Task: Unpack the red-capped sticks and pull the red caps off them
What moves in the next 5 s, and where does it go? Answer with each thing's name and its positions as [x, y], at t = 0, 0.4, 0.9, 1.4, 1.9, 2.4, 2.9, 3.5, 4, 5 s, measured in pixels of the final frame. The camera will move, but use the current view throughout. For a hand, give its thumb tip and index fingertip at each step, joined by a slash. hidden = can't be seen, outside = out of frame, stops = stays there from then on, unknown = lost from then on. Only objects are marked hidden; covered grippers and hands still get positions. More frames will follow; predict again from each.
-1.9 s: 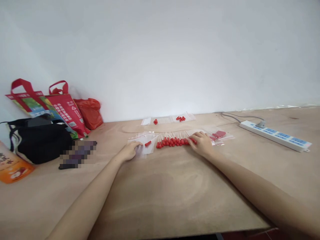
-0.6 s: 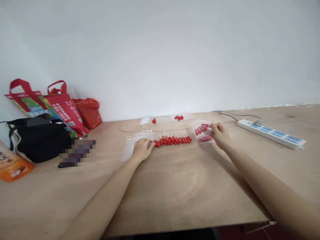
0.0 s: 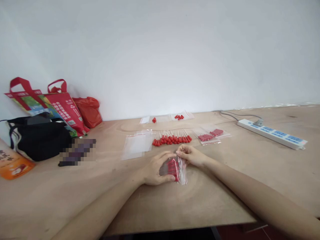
clear zip bag: [174, 170] [170, 166] [168, 171] [167, 171] [166, 169] [166, 173] [163, 172] [167, 165] stops
left hand: [174, 176]/[176, 156] [170, 168]/[169, 155] [173, 159]/[180, 159] [174, 159]/[175, 163] [169, 158]/[171, 162] [172, 161]/[171, 164] [169, 160]/[169, 163] [165, 174]/[166, 155] [167, 171]/[166, 151] [168, 174]/[166, 152]
right hand: [176, 154]/[180, 154] [177, 170]/[174, 155] [173, 168]/[176, 154] [174, 164]/[177, 154] [176, 163]/[171, 162] [176, 164]/[178, 167] [177, 166]/[180, 169] [176, 163]/[169, 160] [173, 166]/[168, 157] [173, 169]/[172, 163]

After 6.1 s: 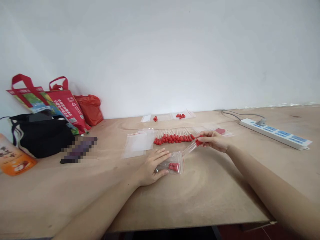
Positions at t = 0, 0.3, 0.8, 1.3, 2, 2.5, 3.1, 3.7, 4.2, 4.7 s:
bunch of red-capped sticks: [195, 144] [199, 131] [189, 135] [191, 137] [191, 137] [191, 137] [191, 137] hidden hidden hidden
bunch of red-capped sticks: [172, 166] [172, 166] [172, 166] [172, 166] [173, 165] [175, 164] [180, 161] [199, 136] [188, 133] [191, 136]
left hand: [168, 172]/[171, 154] [167, 172]/[172, 158] [169, 174]/[174, 161] [169, 172]/[172, 159] [167, 168]/[169, 157] unknown
right hand: [196, 143]/[195, 141] [201, 129]/[202, 128] [185, 138]/[185, 132] [191, 139]/[192, 137] [177, 171]/[177, 164] [178, 170]/[180, 162] [182, 168]/[183, 162] [203, 132]/[202, 131] [188, 135]/[183, 131] [193, 132]/[193, 131]

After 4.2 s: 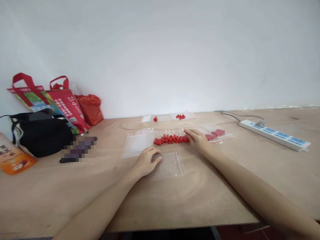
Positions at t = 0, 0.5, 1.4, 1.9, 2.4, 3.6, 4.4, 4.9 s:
clear zip bag: [167, 165] [165, 167] [136, 144] [140, 141] [135, 147] stops
clear zip bag: [210, 137] [208, 136] [205, 136] [205, 126] [172, 163] [169, 168] [172, 169] [170, 167]
left hand: [160, 157]/[162, 155] [160, 160]/[157, 161] [130, 146]/[131, 142] [136, 142]/[135, 138] [155, 152]/[158, 142] [176, 155]/[181, 155] [177, 156]/[176, 160] [173, 154]/[174, 157]
right hand: [188, 135]/[183, 131] [193, 132]/[193, 131] [210, 137]/[215, 138] [217, 120]/[223, 121] [179, 147]/[183, 145] [175, 163]/[184, 152] [178, 161]/[182, 153] [180, 160]/[175, 158]

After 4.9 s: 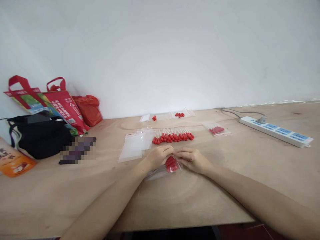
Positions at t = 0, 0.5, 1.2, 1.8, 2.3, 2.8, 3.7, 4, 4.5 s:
clear zip bag: [166, 167] [167, 170] [171, 166] [171, 162] stops
bunch of red-capped sticks: hidden hidden hidden hidden [176, 158] [183, 154] [205, 136] [204, 130] [197, 136]
left hand: [172, 153]/[173, 157] [175, 157]/[172, 160] [167, 176]/[170, 157] unknown
right hand: [179, 159]/[173, 158] [179, 162]/[178, 164] [186, 159]/[180, 160] [179, 156]/[174, 154] [176, 166]/[178, 160] [184, 159]/[185, 153] [208, 136]/[209, 133] [203, 130]/[208, 129] [198, 132]/[200, 132]

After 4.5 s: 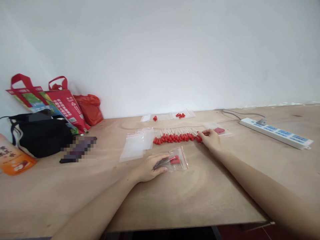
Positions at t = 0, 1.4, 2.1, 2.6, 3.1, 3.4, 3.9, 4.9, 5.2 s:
clear zip bag: [172, 161] [171, 162] [173, 162] [171, 158] [169, 158] [168, 158] [139, 139] [141, 139] [134, 145]
clear zip bag: [218, 130] [218, 130] [218, 130] [218, 130] [218, 130] [218, 130] [215, 131] [189, 157] [175, 167]
bunch of red-capped sticks: [173, 160] [174, 161] [182, 157] [206, 126] [193, 135] [195, 136] hidden hidden hidden
left hand: [166, 169]/[171, 157] [166, 171]/[171, 158] [167, 174]/[170, 158] [164, 164]/[167, 156] [158, 156]/[157, 152] [157, 156]/[156, 156] [130, 141]/[134, 138] [140, 144]/[139, 140] [158, 156]/[160, 146]
right hand: [198, 133]/[201, 133] [179, 163]/[178, 158] [182, 163]/[182, 158] [210, 126]/[209, 123] [194, 137]/[191, 136] [201, 131]/[201, 128] [210, 134]/[214, 132] [194, 133]/[196, 142] [178, 150]/[182, 152]

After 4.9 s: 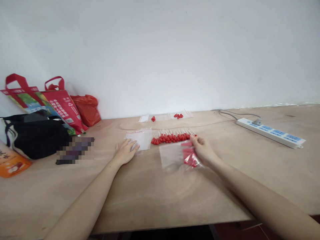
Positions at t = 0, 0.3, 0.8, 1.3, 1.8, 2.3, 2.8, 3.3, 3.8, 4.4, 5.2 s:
clear zip bag: [138, 140] [131, 146] stops
clear zip bag: [182, 156] [171, 167] [170, 166] [166, 173] [164, 174] [163, 174] [159, 173] [160, 167] [159, 168] [165, 159] [165, 155]
left hand: [138, 145]/[137, 141] [155, 156]/[158, 146] [167, 172]/[169, 156] [171, 159]/[178, 156] [174, 162]/[177, 162] [169, 159]/[172, 164] [165, 157]/[169, 162] [170, 153]/[171, 157] [170, 154]/[167, 159] [165, 166]/[168, 152] [165, 157]/[167, 149]
right hand: [191, 134]/[193, 142] [175, 150]/[180, 152] [179, 166]/[178, 151] [172, 166]/[175, 148] [171, 167]/[174, 147] [172, 163]/[174, 152] [175, 162]/[171, 164] [176, 154]/[175, 158] [174, 157]/[175, 160] [179, 154]/[174, 156] [170, 161]/[169, 152]

